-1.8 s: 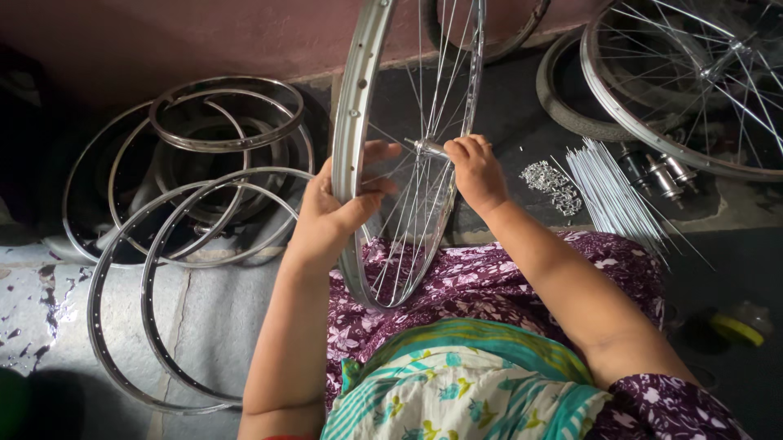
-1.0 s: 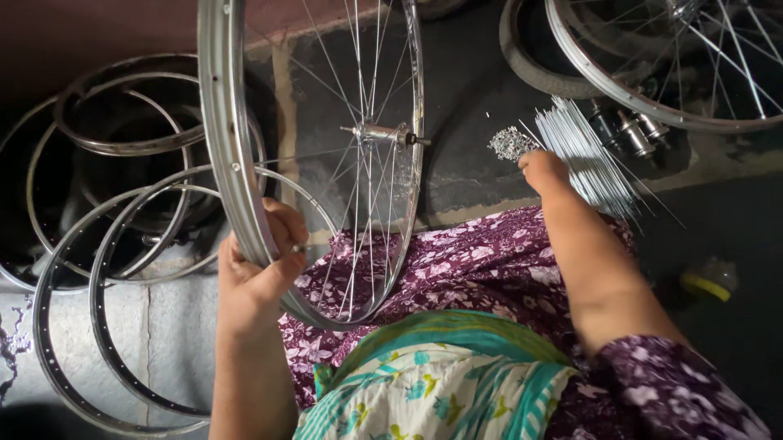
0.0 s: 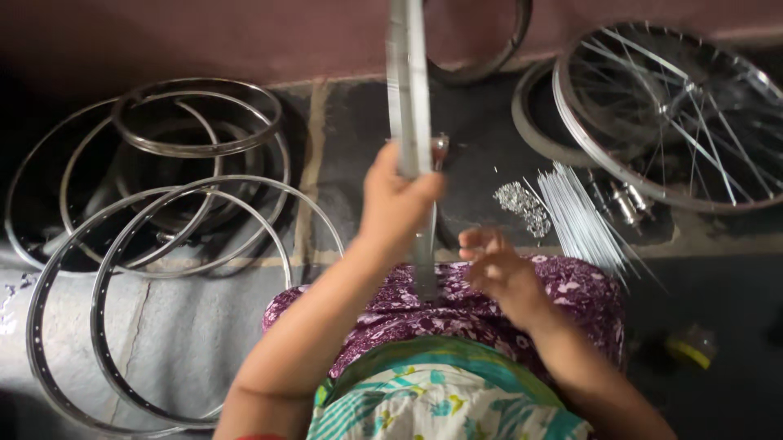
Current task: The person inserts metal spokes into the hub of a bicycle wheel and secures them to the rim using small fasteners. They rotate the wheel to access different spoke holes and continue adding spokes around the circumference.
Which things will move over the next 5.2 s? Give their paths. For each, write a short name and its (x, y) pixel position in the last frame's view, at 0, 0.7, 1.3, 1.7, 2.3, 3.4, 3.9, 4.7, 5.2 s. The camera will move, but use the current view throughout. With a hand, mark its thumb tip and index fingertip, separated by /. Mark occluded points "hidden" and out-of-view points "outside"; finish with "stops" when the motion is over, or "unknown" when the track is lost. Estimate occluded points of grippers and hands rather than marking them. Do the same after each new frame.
partly laced silver bicycle wheel: (416, 141) (419, 151) (408, 157) stops
small metal spoke nipple: hidden (456, 327) (484, 329) (499, 236) (479, 215) hidden hidden hidden hidden
left hand: (435, 180)/(434, 155) (458, 218)/(469, 215) (463, 224)/(468, 217) (464, 217)/(469, 213) (471, 215)/(477, 210) (471, 217)/(484, 217) (474, 224)/(482, 223) (473, 215)/(488, 211) (479, 217)/(491, 212)
right hand: (469, 281)/(466, 272) (463, 329)/(459, 320) (487, 332)/(482, 326) (512, 239)/(509, 228) (487, 222)/(481, 213) (511, 258)/(507, 232) (484, 298)/(509, 266) (498, 257)/(502, 239) (485, 234)/(490, 224)

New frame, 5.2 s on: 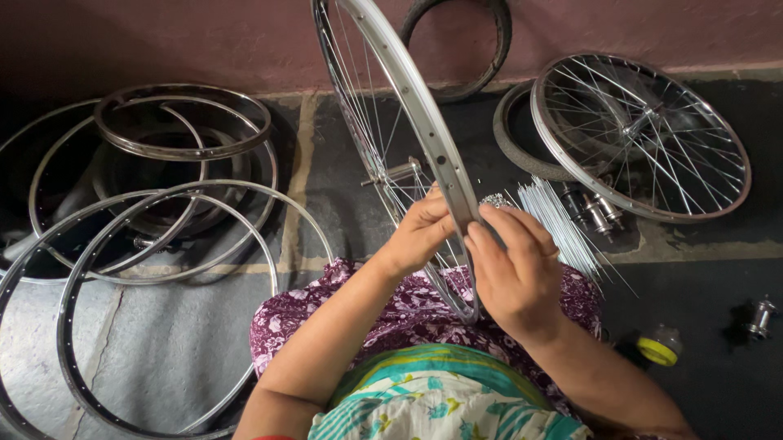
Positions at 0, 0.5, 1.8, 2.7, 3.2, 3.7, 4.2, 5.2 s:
partly laced silver bicycle wheel: (399, 156) (402, 161) (391, 155) (360, 158) (352, 160) (323, 153) (298, 150) (312, 150)
thin metal spoke: hidden hidden hidden hidden hidden hidden (504, 179) (429, 185)
left hand: (465, 222)/(477, 217) (463, 227)/(469, 217) (422, 208)/(434, 189) (349, 281)/(335, 233) (310, 301)/(293, 253) (269, 288)/(244, 230) (235, 264)/(195, 213) (241, 280)/(213, 219)
right hand: (473, 235)/(479, 224) (472, 296)/(502, 273) (440, 296)/(446, 260) (389, 298)/(391, 294) (541, 250)/(552, 241) (544, 238)/(548, 235) (504, 208)/(496, 203) (468, 197)/(454, 192)

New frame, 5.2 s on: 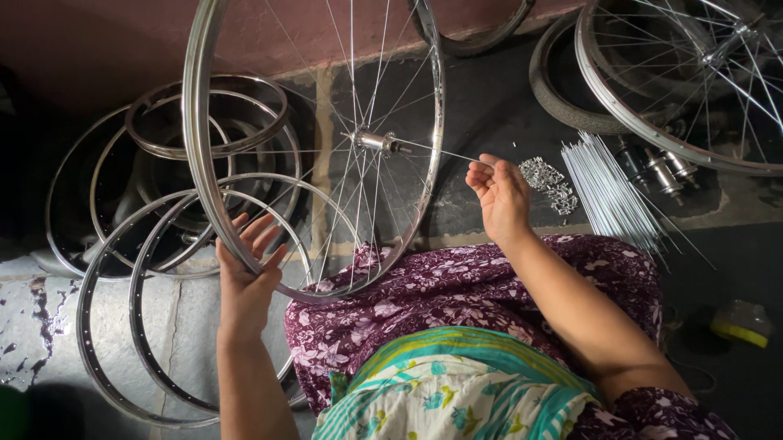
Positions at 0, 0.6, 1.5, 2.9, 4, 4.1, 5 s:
partly laced silver bicycle wheel: (328, 134) (344, 137) (372, 143) (376, 140) (345, 151) (345, 152) (358, 146)
thin metal spoke: (459, 155) (454, 151) (455, 142) (368, 112) hidden hidden hidden
left hand: (275, 273)/(241, 217) (292, 274)/(262, 221) (363, 159)/(363, 150) (347, 17)/(326, 22) (307, 240)/(312, 211) (342, 248)/(322, 211) (349, 276)/(351, 217)
right hand: (504, 165)/(487, 160) (474, 153)/(464, 151) (417, 150)/(445, 122) (412, 151)/(421, 134) (415, 154)/(404, 149) (414, 155)/(404, 148) (555, 198)/(555, 195)

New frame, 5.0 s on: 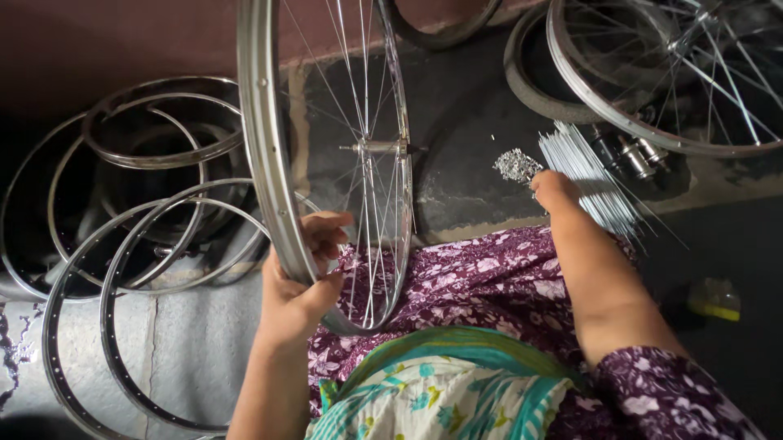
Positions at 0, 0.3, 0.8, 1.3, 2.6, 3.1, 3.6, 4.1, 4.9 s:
partly laced silver bicycle wheel: (336, 147) (339, 139) (346, 139) (396, 131) (406, 132) (403, 135) (402, 140) (403, 137) (399, 133)
small metal spoke nipple: hidden hidden hidden (443, 317) (507, 282) (509, 205) (498, 207) (497, 206) hidden
left hand: (335, 282)/(333, 221) (331, 283)/(328, 219) (337, 275)/(334, 207) (449, 201)/(435, 173) (476, 218)/(482, 210) (483, 207)/(488, 196) (487, 203)/(493, 194) (486, 198)/(493, 194) (480, 205)/(492, 197)
right hand: (535, 187)/(534, 185) (536, 200)/(536, 194) (527, 178)/(527, 181) (450, 315)/(447, 307) (512, 281)/(511, 275) (505, 217)/(495, 210) (500, 215)/(501, 210) (501, 210)/(502, 205) (514, 233)/(517, 211)

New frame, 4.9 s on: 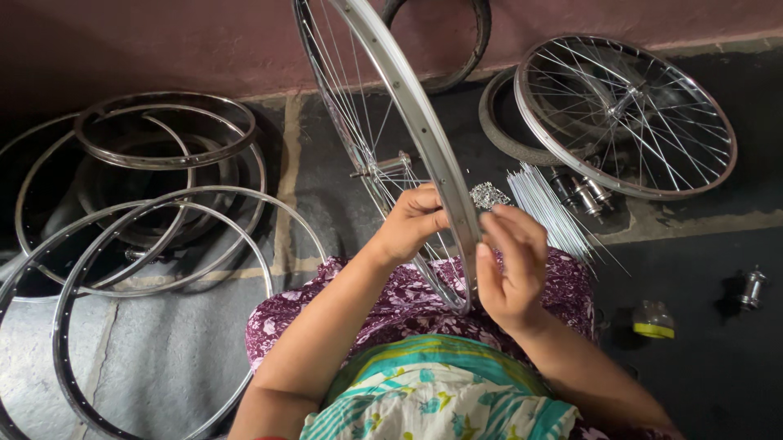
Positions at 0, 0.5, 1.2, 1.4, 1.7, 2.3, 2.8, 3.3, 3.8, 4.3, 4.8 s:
partly laced silver bicycle wheel: (389, 150) (389, 149) (387, 155) (387, 153) (387, 151) (387, 150) (388, 151) (385, 154) (388, 154) (348, 155) (316, 165)
left hand: (456, 218)/(466, 212) (458, 217)/(467, 221) (450, 222)/(460, 218) (453, 216)/(463, 222) (453, 219)/(465, 221) (453, 215)/(463, 215) (428, 194)/(425, 182) (429, 224)/(409, 198) (458, 259)/(457, 249) (400, 257)/(341, 211) (338, 284)/(310, 238)
right hand: (485, 242)/(488, 219) (473, 288)/(493, 253) (470, 288)/(490, 255) (470, 288)/(487, 258) (468, 287)/(485, 258) (468, 288)/(484, 260) (466, 287)/(482, 260) (464, 293)/(494, 258) (464, 292)/(494, 255) (397, 315)/(387, 269) (364, 332)/(355, 315)

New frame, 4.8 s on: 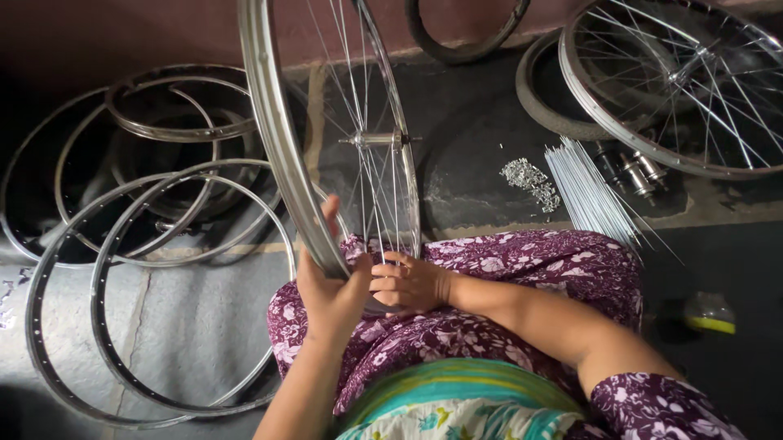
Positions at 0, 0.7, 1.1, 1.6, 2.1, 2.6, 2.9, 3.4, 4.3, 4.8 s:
partly laced silver bicycle wheel: (340, 137) (373, 135) (362, 135) (368, 137) (339, 115) (333, 121) (328, 125) (332, 129) (356, 132) (395, 124)
thin metal spoke: hidden hidden hidden hidden (494, 112) (453, 145) (503, 150) (467, 148) (455, 148) (468, 141)
left hand: (360, 262)/(332, 212) (347, 301)/(312, 245) (331, 301)/(284, 249) (329, 286)/(282, 236) (277, 222)/(241, 167) (257, 226)/(219, 169) (254, 238)/(216, 175) (264, 241)/(224, 187) (324, 265)/(298, 224) (411, 297)/(365, 250)
right hand: (386, 311)/(377, 294) (588, 203)/(594, 196) (575, 203)/(585, 198) (573, 176)/(579, 161) (508, 154)/(504, 137) (477, 177)/(466, 171) (505, 153)/(495, 147) (496, 154)/(488, 150) (440, 147)/(434, 136) (440, 146)/(437, 129)

